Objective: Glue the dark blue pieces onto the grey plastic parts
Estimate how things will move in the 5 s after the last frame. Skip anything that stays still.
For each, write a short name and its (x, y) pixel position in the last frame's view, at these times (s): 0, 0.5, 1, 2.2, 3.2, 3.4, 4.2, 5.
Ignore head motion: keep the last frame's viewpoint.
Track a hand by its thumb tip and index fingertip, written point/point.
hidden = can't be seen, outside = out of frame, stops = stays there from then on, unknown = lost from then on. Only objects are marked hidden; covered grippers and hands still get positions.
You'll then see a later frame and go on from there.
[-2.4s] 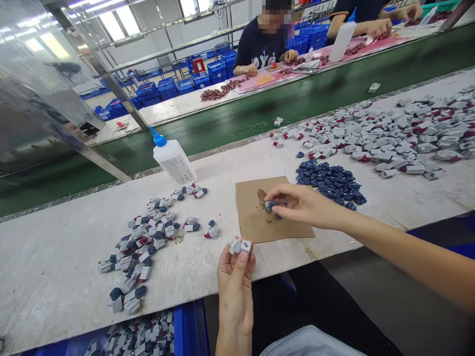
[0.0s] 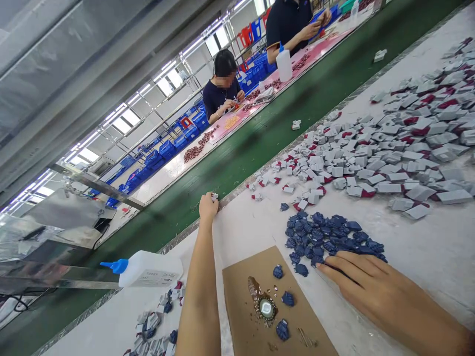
grey plastic part: (214, 197) (209, 338) outside outside outside outside outside hidden
dark blue piece: hidden hidden (272, 320) (254, 327) outside outside outside hidden
left hand: (218, 193)/(215, 191) (222, 329)/(227, 306) outside outside outside outside outside (300, 297)/(284, 259)
right hand: (355, 278)/(321, 268) (329, 278)/(319, 282) (276, 331)/(262, 320) (250, 339)/(258, 322) outside outside (337, 326)/(316, 304) (311, 275)/(298, 267)

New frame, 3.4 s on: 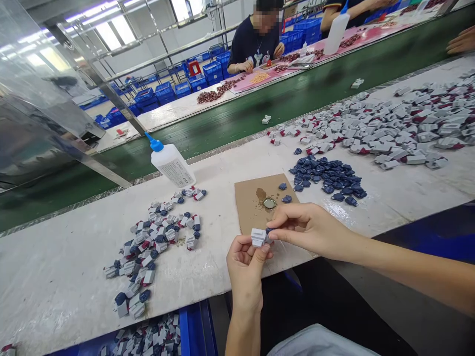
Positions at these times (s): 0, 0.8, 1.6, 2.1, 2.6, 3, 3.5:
grey plastic part: (259, 237) (241, 221) hidden hidden hidden hidden hidden
dark blue piece: (269, 233) (236, 232) hidden hidden hidden hidden hidden
grey plastic part: (266, 119) (266, 119) (266, 119) (266, 119) (266, 119) (266, 119) (219, 137)
left hand: (268, 241)/(259, 240) (246, 224)/(235, 218) (301, 191)/(293, 173) (297, 188)/(291, 179) (286, 185)/(287, 182) (293, 181)/(289, 178) (219, 140)/(213, 136)
right hand: (269, 236)/(271, 233) (331, 190)/(320, 182) (315, 177)/(305, 174) (315, 177)/(306, 174) (315, 177)/(307, 173) (314, 178)/(306, 172) (325, 170)/(312, 170)

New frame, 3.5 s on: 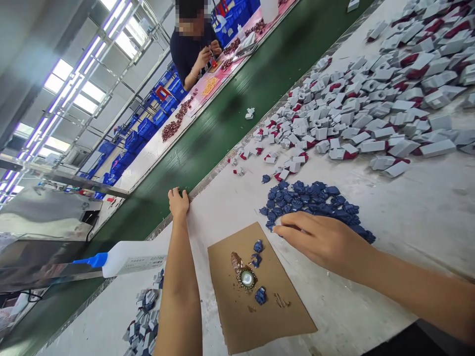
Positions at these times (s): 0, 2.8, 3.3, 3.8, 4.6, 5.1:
grey plastic part: (180, 193) hidden hidden outside outside outside
dark blue piece: hidden hidden hidden outside (243, 285) outside

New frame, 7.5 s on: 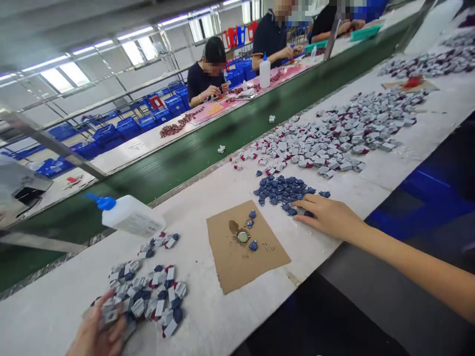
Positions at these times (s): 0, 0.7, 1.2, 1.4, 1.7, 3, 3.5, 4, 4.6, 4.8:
grey plastic part: hidden (224, 288) (223, 293) (222, 294) (224, 298) hidden hidden hidden hidden hidden
dark blue piece: (309, 214) (265, 239) (240, 241) (236, 249) (231, 290) hidden hidden hidden hidden hidden
grey plastic part: (221, 149) (221, 149) (221, 149) (221, 149) (221, 149) (221, 149) (176, 167) (218, 219) (208, 302) (208, 301)
dark blue piece: hidden hidden hidden hidden hidden hidden hidden (306, 205) (247, 235) (239, 233)
right hand: (298, 215)/(296, 208) (268, 239)/(257, 236) (241, 242)/(243, 243) (236, 255)/(238, 253) (231, 299)/(234, 293) (291, 205)/(288, 195) unknown

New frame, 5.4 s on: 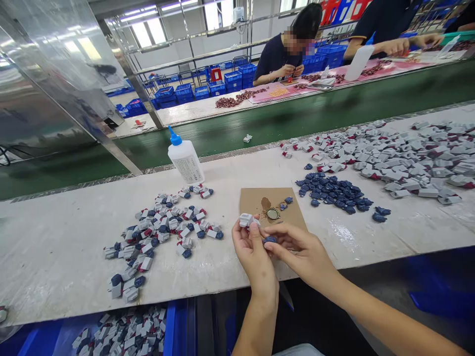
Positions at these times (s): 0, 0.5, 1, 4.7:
grey plastic part: (247, 221) (250, 222) (246, 232) hidden
dark blue piece: (270, 239) (276, 239) (271, 214) hidden
grey plastic part: (247, 138) (247, 138) (247, 138) (247, 234)
left hand: (253, 223)/(248, 220) (251, 224)/(247, 221) (251, 231)/(241, 223) (242, 240)/(235, 237)
right hand: (268, 245)/(262, 234) (281, 242)/(274, 228) (281, 213)/(271, 215) (301, 200)/(286, 195)

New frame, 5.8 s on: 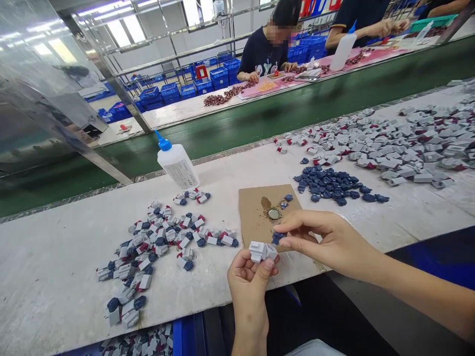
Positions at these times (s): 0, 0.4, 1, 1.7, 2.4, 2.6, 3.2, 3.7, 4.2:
grey plastic part: (262, 251) (266, 256) (246, 237) hidden hidden hidden hidden hidden hidden
dark blue piece: (278, 237) (279, 249) hidden hidden hidden hidden hidden hidden hidden
grey plastic part: hidden hidden hidden hidden (321, 151) (311, 160) (266, 234) (236, 236) (246, 236)
dark blue piece: hidden hidden hidden hidden (385, 192) (382, 192) (304, 206) (283, 209) (284, 214)
left hand: (275, 255)/(265, 253) (277, 258)/(268, 258) (253, 242)/(250, 225) (213, 235)/(214, 212) (331, 151)/(323, 150) (320, 152)/(314, 158) (277, 231)/(267, 221) (246, 232)/(242, 236) (256, 230)/(256, 236)
right hand: (280, 240)/(274, 235) (282, 256)/(279, 253) (280, 229)/(271, 220) (383, 191)/(390, 182) (385, 193)/(379, 191) (384, 195)/(377, 193) (305, 208)/(295, 207) (279, 213)/(276, 209) (281, 210)/(282, 218)

